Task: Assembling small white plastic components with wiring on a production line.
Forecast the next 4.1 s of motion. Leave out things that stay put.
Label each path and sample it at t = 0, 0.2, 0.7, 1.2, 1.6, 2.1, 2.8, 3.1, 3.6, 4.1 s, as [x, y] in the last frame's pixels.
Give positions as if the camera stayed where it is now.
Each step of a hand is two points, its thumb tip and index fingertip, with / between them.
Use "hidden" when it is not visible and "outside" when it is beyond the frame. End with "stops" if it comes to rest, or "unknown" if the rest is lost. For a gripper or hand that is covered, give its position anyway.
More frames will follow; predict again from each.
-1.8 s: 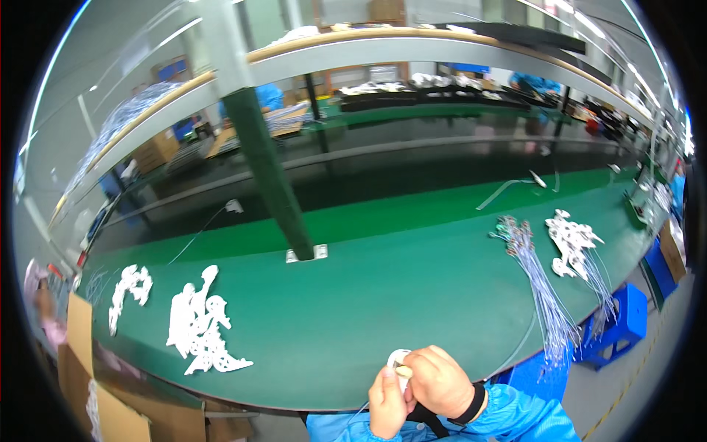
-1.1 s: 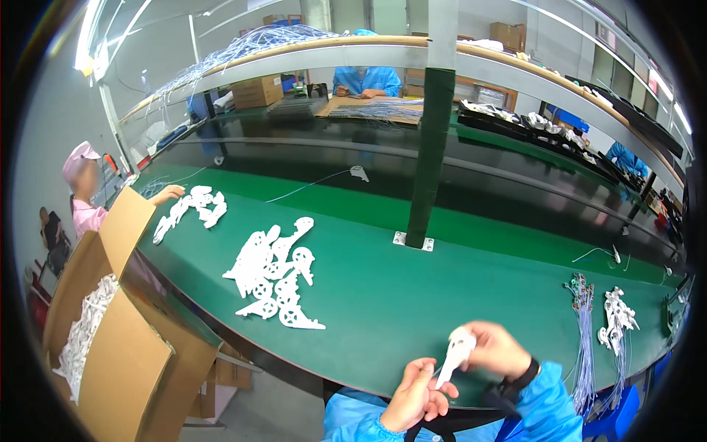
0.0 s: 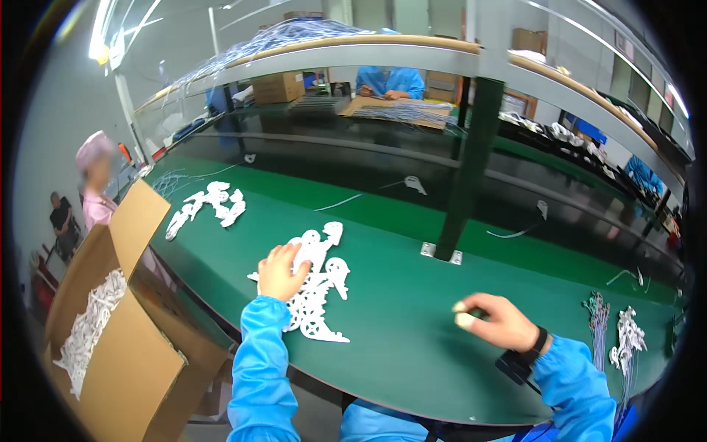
pile of white plastic housings: [310, 282] [308, 287] [311, 302] [408, 335] [470, 337] [487, 336] [481, 332] stops
white plastic housing: hidden hidden hidden [336, 285] [336, 285] [345, 284] [414, 341] stops
white plastic housing: hidden hidden hidden hidden [475, 389] [488, 385] [508, 379] stops
left hand: [305, 264]/[297, 247] [291, 275]/[280, 252] [304, 311]/[287, 273] unknown
right hand: [469, 323]/[467, 314] [358, 260]/[358, 245] [314, 267]/[310, 248] [421, 306]/[418, 282] [505, 327]/[506, 300] [477, 415]/[479, 400] [589, 352]/[590, 356] [601, 314]/[606, 318] [610, 314]/[609, 316] [610, 316]/[610, 314]

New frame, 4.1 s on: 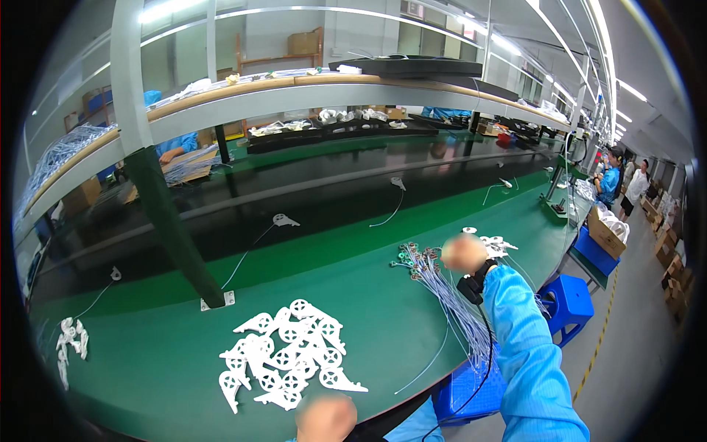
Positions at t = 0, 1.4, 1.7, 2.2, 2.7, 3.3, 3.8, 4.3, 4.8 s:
white plastic housing: [338, 380] [338, 380] [338, 380] [337, 377] [325, 370] [345, 394] [320, 384] [314, 394] [314, 398]
blue-white wire with small circuit board: hidden [445, 271] [457, 256] [506, 199] [536, 248] [526, 239] [418, 340] [405, 343] [413, 378]
left hand: [349, 407]/[347, 401] [352, 404]/[351, 400] [352, 406]/[351, 402] [366, 392]/[353, 379] [341, 396]/[336, 392] [354, 412]/[344, 393] [323, 401]/[316, 389] [325, 408]/[320, 382] [316, 404]/[316, 394]
right hand: [445, 253]/[444, 250] [437, 260]/[441, 254] [446, 226]/[450, 232] [519, 156]/[514, 162] [564, 216]/[559, 220] [564, 213]/[554, 215] [507, 275]/[486, 273] [488, 299]/[472, 289] [520, 332]/[503, 315]

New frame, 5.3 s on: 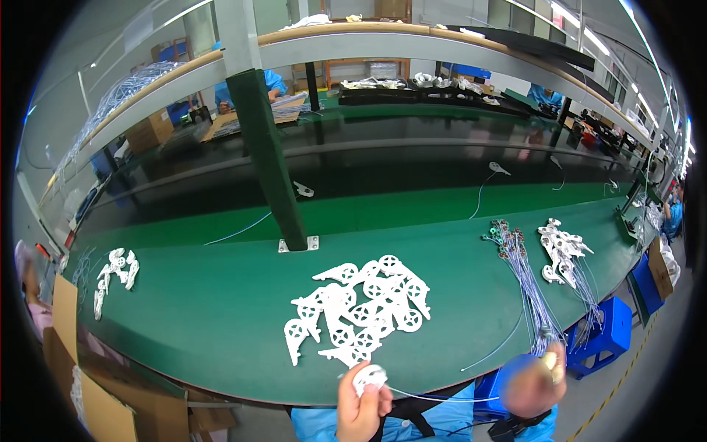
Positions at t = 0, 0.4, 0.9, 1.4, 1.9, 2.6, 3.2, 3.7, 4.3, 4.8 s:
white plastic housing: [370, 379] [362, 437] [371, 401] [415, 372] [420, 366] [419, 369] [420, 369] [406, 365] [401, 364] [398, 363]
blue-white wire with small circuit board: [458, 400] [375, 424] [395, 390] [367, 378] [368, 379] [372, 387] [369, 389] hidden hidden hidden
left hand: [370, 385]/[369, 369] [363, 440]/[364, 425] [375, 404]/[383, 406] [405, 379]/[414, 360] [412, 377]/[416, 354] [417, 380]/[413, 356] [421, 383]/[413, 356] [393, 366]/[415, 358] [391, 370]/[403, 357] [386, 370]/[403, 362]
right hand: [558, 366]/[549, 342] [392, 415]/[376, 409] [447, 365]/[432, 348] [429, 381]/[437, 368] [429, 376]/[437, 364] [431, 372]/[432, 366] [422, 375]/[430, 369] [422, 373]/[423, 356] [417, 376]/[417, 361] [414, 377]/[413, 359]

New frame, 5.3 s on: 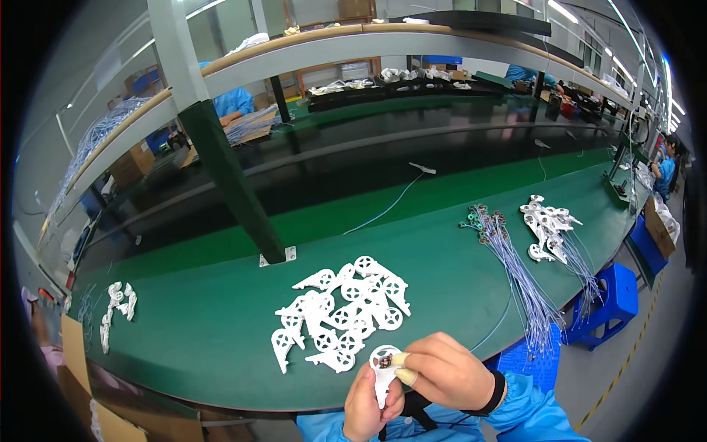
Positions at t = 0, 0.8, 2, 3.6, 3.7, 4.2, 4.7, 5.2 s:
white plastic housing: [384, 367] [431, 299] [485, 161] stops
blue-white wire with small circuit board: hidden [391, 362] [467, 193] stops
white plastic housing: [292, 320] [292, 320] [305, 310] [406, 364] [391, 365] [380, 368] outside [370, 400]
blue-white wire with small circuit board: hidden hidden [538, 286] [538, 256] [504, 307] [492, 329] [377, 422] [385, 398]
left hand: [363, 366]/[395, 373] [393, 386]/[411, 391] [301, 325]/[297, 297] [392, 364]/[411, 358] [381, 366]/[399, 360] [377, 378]/[380, 363] outside/[364, 430] [359, 407]/[369, 389]
right hand: [411, 377]/[405, 360] [459, 276]/[450, 256] [537, 279]/[537, 278] [599, 203]/[583, 183] [597, 245]/[576, 220] [567, 291]/[555, 280] [392, 403]/[374, 397] [399, 397]/[395, 376]

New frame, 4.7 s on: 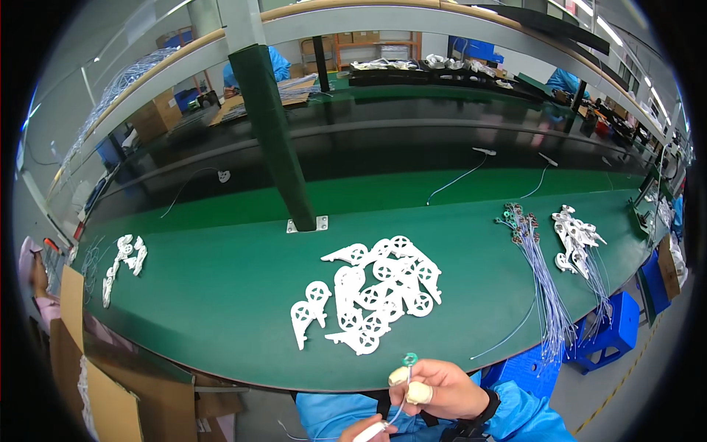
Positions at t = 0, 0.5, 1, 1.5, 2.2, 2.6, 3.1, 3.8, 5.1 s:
white plastic housing: [371, 432] [387, 387] [413, 367] [410, 364] [412, 365] [410, 365] [405, 366] [400, 364] [413, 367]
blue-white wire with small circuit board: [398, 411] [403, 386] [373, 379] [373, 374] [371, 390] hidden hidden hidden hidden
left hand: [375, 432]/[377, 418] [376, 394]/[386, 375] [404, 377]/[408, 352] [402, 374]/[409, 350] [398, 364]/[415, 349] [398, 367]/[417, 356] [401, 376]/[407, 359] [378, 357]/[410, 372] [392, 357]/[421, 372]
right hand: [416, 393]/[398, 385] [420, 386]/[418, 364] [421, 381]/[422, 361] [427, 376]/[427, 358] [422, 373]/[425, 361] [424, 374]/[419, 361] [421, 376]/[414, 366] [423, 376]/[422, 358] [427, 367]/[420, 342]

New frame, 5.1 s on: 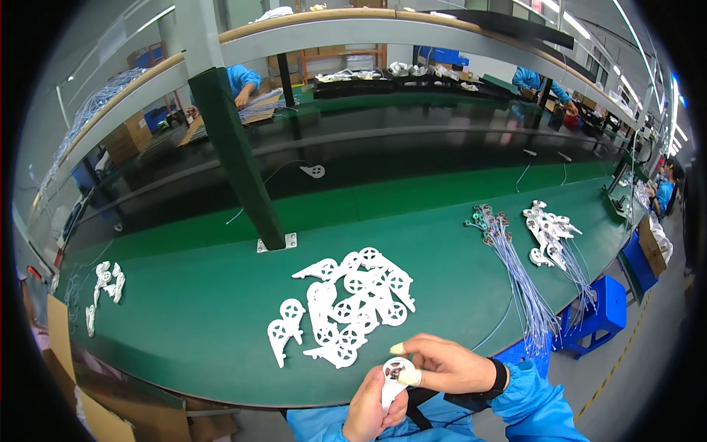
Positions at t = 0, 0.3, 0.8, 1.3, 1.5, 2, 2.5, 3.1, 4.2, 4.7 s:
white plastic housing: [395, 377] [404, 375] [440, 156] stops
blue-white wire with small circuit board: hidden hidden hidden hidden hidden [508, 253] [518, 257] [525, 264] [543, 273] [567, 281]
left hand: [374, 369]/[404, 381] [374, 384]/[388, 370] outside outside outside outside unknown
right hand: [409, 376]/[399, 352] [407, 367]/[394, 346] [470, 208]/[468, 205] [531, 262]/[528, 261] [521, 263]/[522, 264] [504, 242]/[512, 243] [511, 241]/[514, 242] [519, 248]/[521, 251] [533, 251]/[538, 258] [565, 254]/[564, 255]

